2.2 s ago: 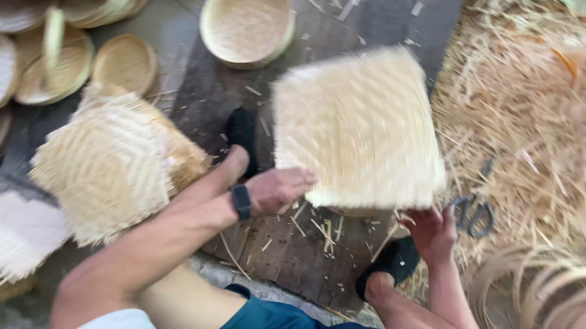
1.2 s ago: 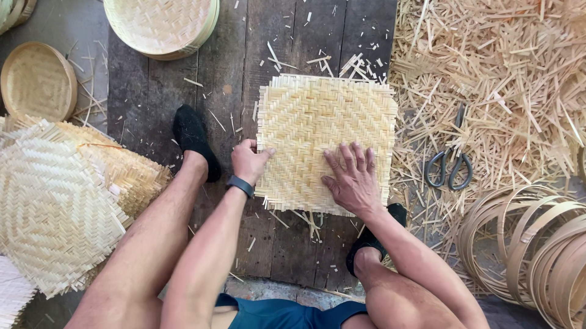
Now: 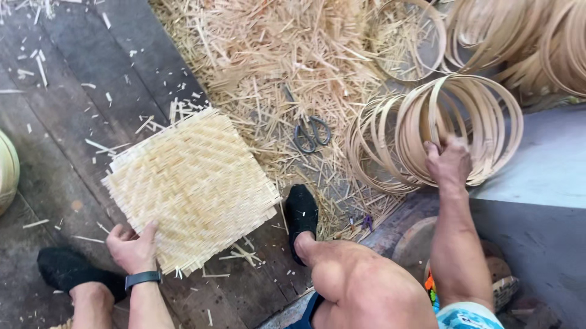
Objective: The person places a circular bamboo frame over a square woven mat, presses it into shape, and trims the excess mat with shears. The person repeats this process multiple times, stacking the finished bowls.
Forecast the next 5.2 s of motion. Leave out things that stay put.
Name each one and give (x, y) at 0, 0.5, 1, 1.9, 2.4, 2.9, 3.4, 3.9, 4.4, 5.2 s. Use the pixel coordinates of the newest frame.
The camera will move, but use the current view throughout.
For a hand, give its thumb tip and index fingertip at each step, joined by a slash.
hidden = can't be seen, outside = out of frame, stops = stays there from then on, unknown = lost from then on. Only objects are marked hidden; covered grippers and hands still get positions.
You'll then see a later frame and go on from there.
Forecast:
square woven bamboo mat: (192, 190) (202, 189) (202, 189) (202, 189) (202, 189) (202, 189) (202, 189) (202, 189) (199, 173) (201, 172)
thin bamboo hoop: (472, 128) (354, 119) (253, 181) (206, 198) (188, 196) (203, 185) (203, 181) (203, 183) (202, 177) (203, 174)
left hand: (155, 221)/(120, 225) (171, 182)/(155, 157) (140, 199)/(160, 215) (84, 237)/(104, 224) (90, 234)/(111, 240) (157, 223)/(143, 217) (155, 216)/(146, 215) (157, 217)/(153, 219) (167, 135)/(165, 127) (167, 131)/(174, 134)
right hand: (426, 140)/(444, 134) (488, 71)/(461, 113) (302, 94)/(312, 126) (276, 133)/(266, 155) (254, 151)/(253, 158) (252, 162)/(251, 153) (254, 158)/(254, 151) (254, 162)/(256, 156) (217, 231)/(184, 207) (187, 133)/(187, 122)

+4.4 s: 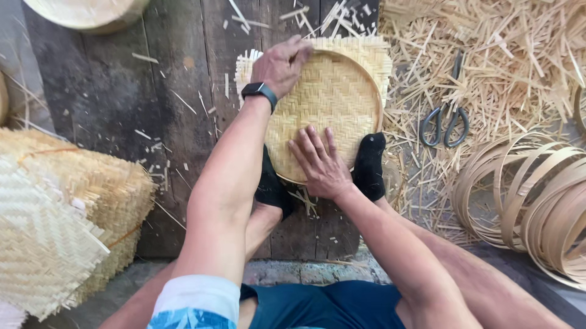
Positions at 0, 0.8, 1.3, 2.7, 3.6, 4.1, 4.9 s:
square woven bamboo mat: (320, 111) (319, 111) (317, 121) (312, 144) (326, 147) (313, 130) (324, 142)
thin bamboo hoop: (320, 117) (319, 114) (317, 123) (311, 144) (326, 147) (314, 132) (324, 143)
round wooden mold with handles: hidden hidden hidden hidden (326, 146) (314, 131) (324, 142)
metal shears: (449, 108) (449, 108) (449, 108) (449, 108) (431, 120) (414, 149) (375, 125)
left hand: (312, 54)/(311, 42) (310, 47)/(312, 53) (305, 53)/(296, 67) (232, 119)/(236, 124) (331, 116)/(281, 118) (350, 123)/(314, 99) (360, 145)/(334, 105)
right hand: (302, 176)/(290, 138) (333, 63)/(338, 49) (358, 63)/(356, 83) (380, 129)/(367, 132) (420, 144)/(443, 135) (400, 161)/(404, 168) (392, 140)/(405, 129)

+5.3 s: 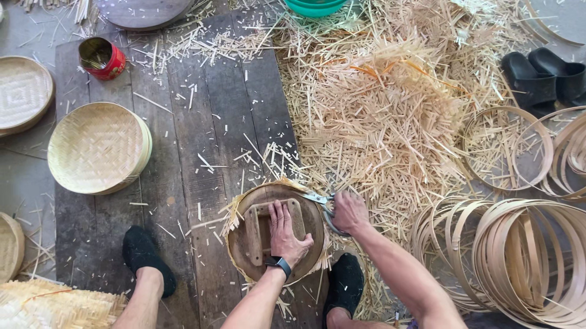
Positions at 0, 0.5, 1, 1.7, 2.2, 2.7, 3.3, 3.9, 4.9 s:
square woven bamboo mat: (275, 233) (273, 236) (272, 236) (269, 234) (269, 243) (269, 243) (266, 242) (263, 241) (260, 242)
thin bamboo hoop: (276, 234) (273, 235) (273, 235) (270, 237) (270, 244) (270, 243) (267, 241) (265, 241) (261, 242)
round wooden mold with handles: (276, 233) (273, 233) (273, 234) (270, 236) (270, 243) (270, 242) (267, 241) (265, 241) (261, 241)
metal shears: (328, 203) (336, 209) (340, 213) (311, 202) (317, 211) (336, 217) (313, 207) (300, 205) (298, 203)
left hand: (309, 237)/(283, 203) (301, 255)/(294, 213) (297, 259)/(294, 216) (309, 237)/(275, 216) (302, 263)/(281, 227) (302, 272)/(285, 231) (284, 285)/(285, 236) (294, 234)/(255, 217) (286, 262)/(270, 220)
right hand: (336, 210)/(343, 198) (333, 214)/(347, 210) (339, 220)/(353, 207) (327, 212)/(331, 200) (331, 212)/(335, 207) (336, 223)/(349, 207) (322, 213)/(332, 201) (312, 213)/(322, 199) (313, 209)/(319, 198)

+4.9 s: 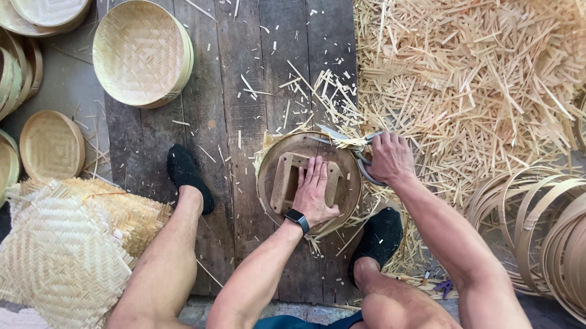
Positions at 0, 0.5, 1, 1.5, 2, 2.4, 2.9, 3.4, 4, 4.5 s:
metal shears: (355, 145) (355, 149) (359, 154) (370, 160) (375, 162) (367, 155) (436, 145) stops
left hand: (333, 208)/(321, 162) (317, 219)/(324, 175) (341, 194)/(310, 164) (334, 211)/(320, 171) (322, 224)/(326, 180) (310, 229)/(330, 188) (335, 139)/(332, 134) (343, 142)/(337, 140) (270, 163)/(266, 162) (271, 200)/(272, 203)
right hand: (372, 156)/(382, 143) (368, 161)/(378, 149) (370, 166)/(386, 155) (385, 167)/(392, 155) (386, 164)/(395, 158) (381, 163)/(390, 160) (395, 175)/(406, 164) (360, 180)/(361, 182) (396, 183)/(397, 181) (365, 198)/(368, 192)

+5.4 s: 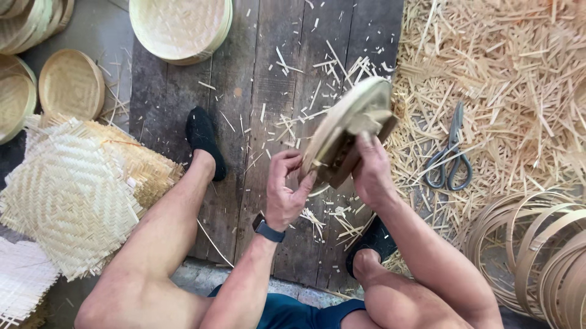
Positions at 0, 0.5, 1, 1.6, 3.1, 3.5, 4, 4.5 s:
square woven bamboo mat: (341, 126) (293, 112) (317, 147) (320, 122) (141, 22) stops
thin bamboo hoop: (343, 130) (291, 112) (315, 148) (329, 125) hidden hidden hidden hidden
round wooden mold with handles: (353, 139) (400, 188) (373, 170) (355, 187) (326, 159) (327, 144) hidden hidden
square woven bamboo mat: (69, 196) (69, 196) (69, 196) (69, 196) (9, 220) outside (306, 157) (310, 148)
left hand: (314, 177)/(299, 159) (235, 114)/(236, 109) (265, 110)/(271, 117) (321, 189)/(332, 173) (130, 239)/(72, 209) (39, 211)/(38, 211) (333, 225)/(339, 204) (266, 151)/(260, 151)
right hand: (365, 141)/(353, 131) (446, 172)/(409, 155) (397, 179)/(371, 177) (405, 206)/(407, 198) (363, 189)/(357, 198) (363, 206)/(357, 204) (364, 170)/(363, 164) (358, 163)/(379, 146)

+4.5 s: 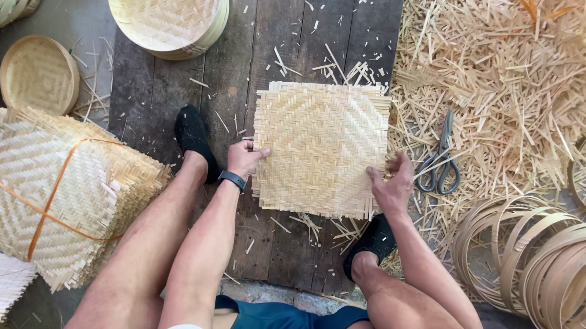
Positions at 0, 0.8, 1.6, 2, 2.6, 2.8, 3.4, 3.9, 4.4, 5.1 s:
square woven bamboo mat: (320, 150) (331, 145) (321, 139) (327, 148) stops
thin bamboo hoop: hidden hidden outside outside (481, 150) (396, 137) (366, 168) (366, 188) (338, 150) (393, 268)
left hand: (269, 150)/(262, 151) (288, 160)/(280, 164) (267, 142)/(244, 127) (252, 133)/(223, 117) (341, 119)/(364, 123) (286, 113)/(307, 116) (273, 131)/(275, 151) (280, 137)/(282, 155) (243, 118)/(263, 120) (329, 173)/(325, 199)
right hand: (365, 168)/(386, 153) (321, 183)/(324, 155) (581, 295)/outside outside (465, 260)/(463, 254) (540, 149)/(540, 124) (491, 128)/(475, 159) (468, 129)/(462, 157) (339, 220)/(337, 202) (364, 186)/(411, 184)

